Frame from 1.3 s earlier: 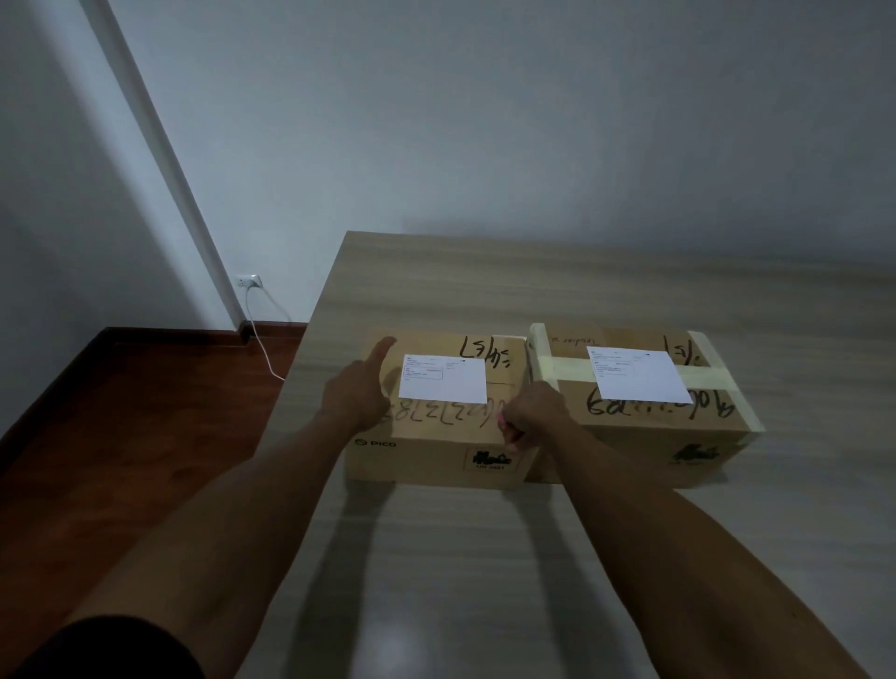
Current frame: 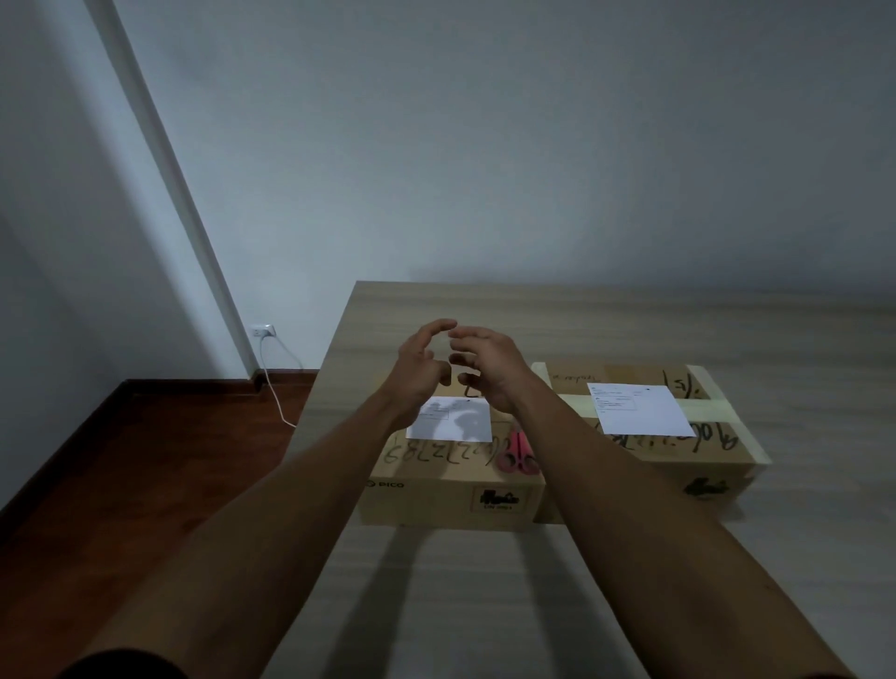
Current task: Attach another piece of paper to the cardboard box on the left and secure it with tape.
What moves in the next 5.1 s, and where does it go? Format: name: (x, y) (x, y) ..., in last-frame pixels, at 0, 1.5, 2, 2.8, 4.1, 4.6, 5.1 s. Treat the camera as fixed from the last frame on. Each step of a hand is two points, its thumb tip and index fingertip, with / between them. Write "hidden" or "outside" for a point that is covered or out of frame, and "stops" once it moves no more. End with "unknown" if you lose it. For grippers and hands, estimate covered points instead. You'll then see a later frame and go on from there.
small roll of clear tape: hidden (381, 438) (381, 438) (381, 438) (382, 442) (410, 411) (439, 409)
strip of clear tape: (451, 337) (477, 414) (486, 438) hidden hidden hidden hidden
left hand: (444, 379)/(459, 324) (465, 414)/(463, 421) (477, 435)/(480, 450) (475, 437)/(477, 453) (398, 447)/(384, 435) (411, 422)/(410, 415) (444, 408)/(443, 385)
right hand: (452, 345)/(447, 336) (489, 420)/(512, 413) (505, 446)/(504, 436) (497, 436)/(495, 429) (458, 436)/(462, 436) (445, 417)/(440, 384) (470, 390)/(467, 394)

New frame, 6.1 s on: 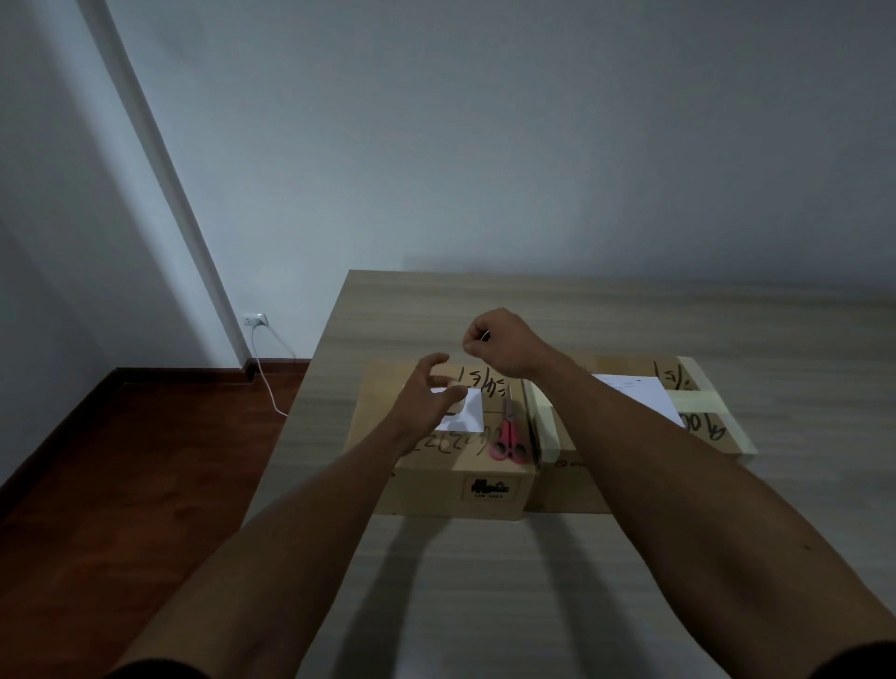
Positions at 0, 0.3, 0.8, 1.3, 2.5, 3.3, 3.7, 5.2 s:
pink-handled scissors: (508, 431) (508, 431) (508, 431) (503, 431) (485, 382) (486, 392) (487, 399) (502, 438)
small roll of clear tape: (451, 400) (459, 404) (458, 412) (459, 419) (409, 385) (419, 395) hidden hidden
left hand: (466, 385)/(447, 357) (473, 392)/(467, 359) (467, 404)/(468, 369) (466, 419)/(466, 381) (416, 387)/(423, 346) (427, 399)/(449, 361) (405, 413)/(411, 363) (416, 380)/(436, 346)
right hand: (471, 345)/(470, 352) (472, 347)/(470, 355) (500, 365)/(501, 364) (505, 446)/(515, 438) (483, 399)/(502, 407) (502, 411)/(513, 415) (482, 427)/(496, 428) (439, 335)/(429, 333)

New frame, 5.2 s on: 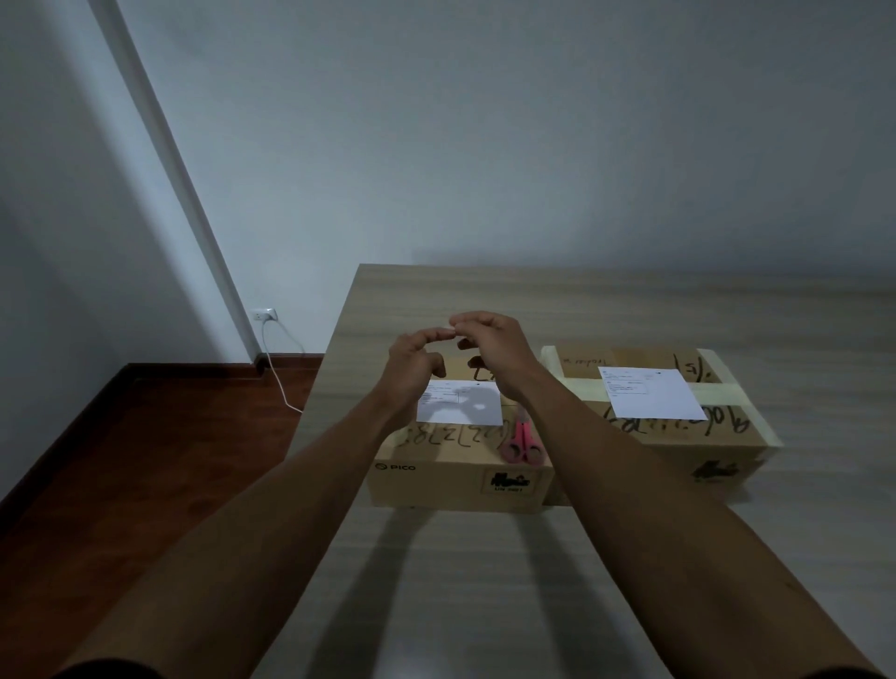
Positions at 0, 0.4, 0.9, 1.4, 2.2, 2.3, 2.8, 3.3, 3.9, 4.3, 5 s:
strip of clear tape: (455, 336) (458, 342) (462, 345) (461, 331) (437, 376) (434, 383) (423, 406) (423, 413) (421, 419) stops
left hand: (437, 372)/(457, 338) (436, 383)/(459, 344) (458, 363)/(453, 360) (454, 338)/(454, 342) (425, 378)/(426, 383) (421, 384)/(421, 388) (413, 405)/(407, 405) (414, 404)/(410, 405) (414, 420)/(400, 418) (416, 424)/(401, 419) (422, 422)/(397, 414)
right hand: (459, 328)/(449, 325) (462, 335)/(462, 336) (463, 328)/(462, 331) (466, 322)/(467, 331) (445, 370)/(458, 361) (444, 378)/(446, 373) (435, 415)/(435, 410) (437, 416)/(435, 408) (434, 414)/(442, 414) (437, 423)/(445, 418) (433, 422)/(452, 415)

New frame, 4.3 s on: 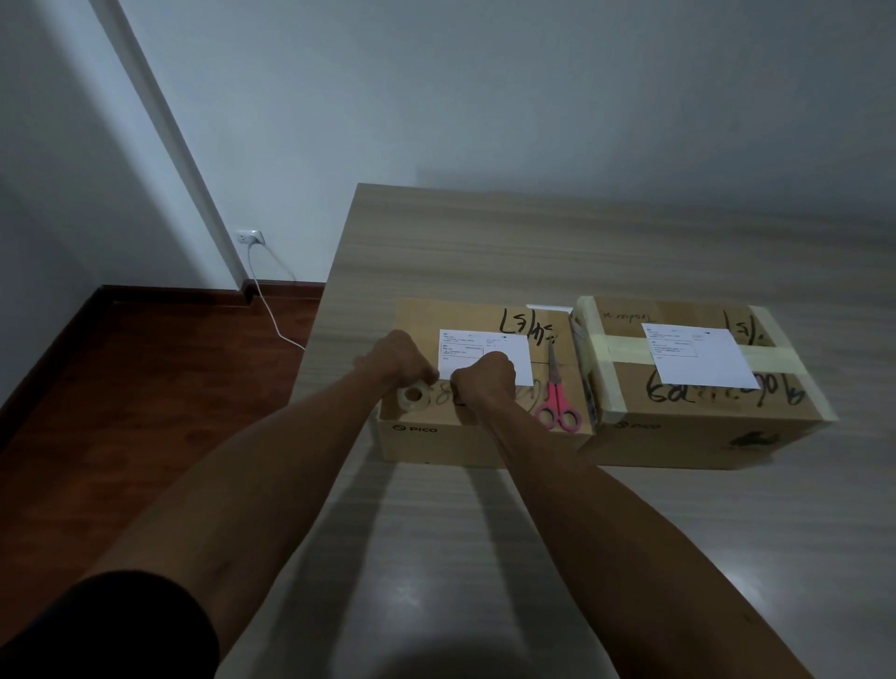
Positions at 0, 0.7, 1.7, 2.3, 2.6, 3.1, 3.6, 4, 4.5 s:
pink-handled scissors: (556, 393) (556, 393) hidden (556, 390) (590, 441) (689, 548) (680, 586) (674, 585) (694, 622)
small roll of clear tape: (413, 396) (413, 396) (416, 399) (441, 398) (511, 430) (631, 531) (633, 575) (635, 578) (648, 593)
left hand: (439, 383)/(421, 376) (445, 380)/(416, 370) (423, 383)/(413, 372) (448, 414)/(433, 375) (512, 447)/(495, 395) (623, 541)/(599, 491) (625, 590)/(603, 543) (629, 597)/(608, 547) (592, 520)/(561, 484)
right hand: (461, 381)/(469, 375) (456, 379)/(476, 371) (533, 377)/(542, 369) (538, 397)/(554, 398) (569, 446)/(584, 446) (661, 547)/(671, 539) (655, 586)/(674, 586) (649, 577)/(664, 575) (639, 502)/(644, 514)

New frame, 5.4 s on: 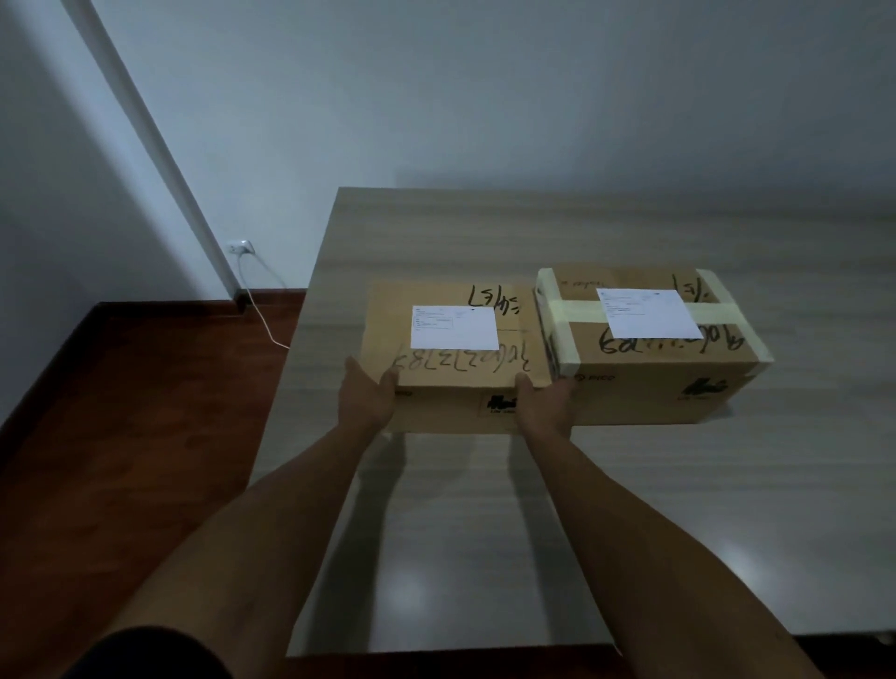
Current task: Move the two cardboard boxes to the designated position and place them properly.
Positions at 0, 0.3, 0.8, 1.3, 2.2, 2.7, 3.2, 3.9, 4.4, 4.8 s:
plain cardboard box with white label: (454, 356) (447, 375) (445, 384) (418, 346) (90, 559) outside hidden hidden hidden hidden
left hand: (392, 370)/(356, 363) (375, 372)/(346, 372) (370, 373)/(349, 379) (332, 341)/(309, 351) outside unknown
right hand: (523, 375)/(559, 381) (526, 382)/(546, 393) (514, 382)/(525, 384) (500, 335)/(511, 337) (186, 507)/(213, 484) unknown

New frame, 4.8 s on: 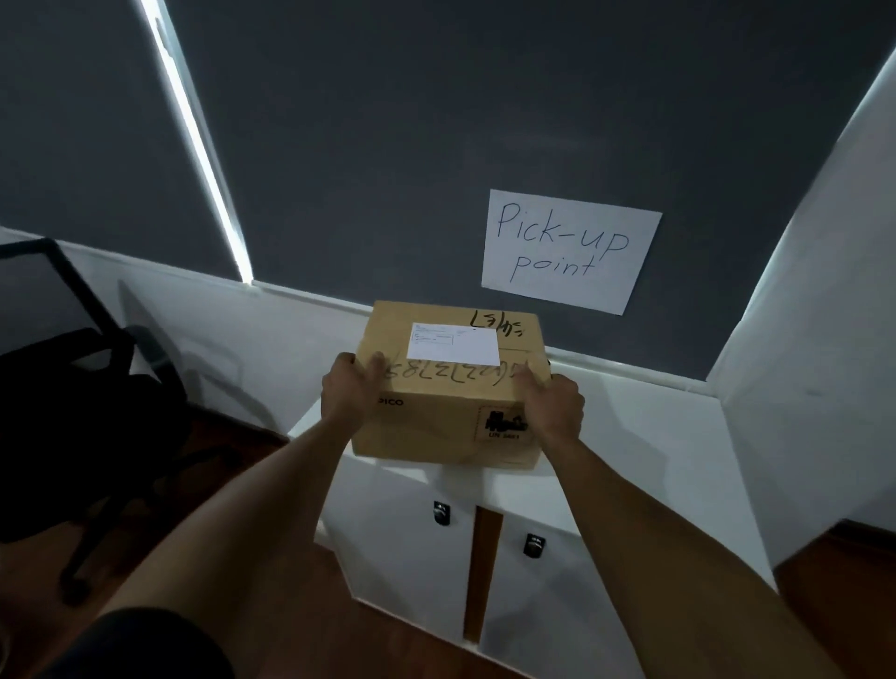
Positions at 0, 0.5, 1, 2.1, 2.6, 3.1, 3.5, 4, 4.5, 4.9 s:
plain cardboard box with white label: (451, 381) (464, 370) (468, 363) (455, 371) (455, 371) hidden hidden hidden hidden hidden
left hand: (378, 352)/(362, 364) (370, 318)/(362, 326) (376, 310)/(368, 318) (578, 364)/(571, 347) outside unknown
right hand: (522, 366)/(529, 388) (488, 345)/(491, 365) (484, 332)/(493, 348) (677, 411)/(710, 428) outside unknown

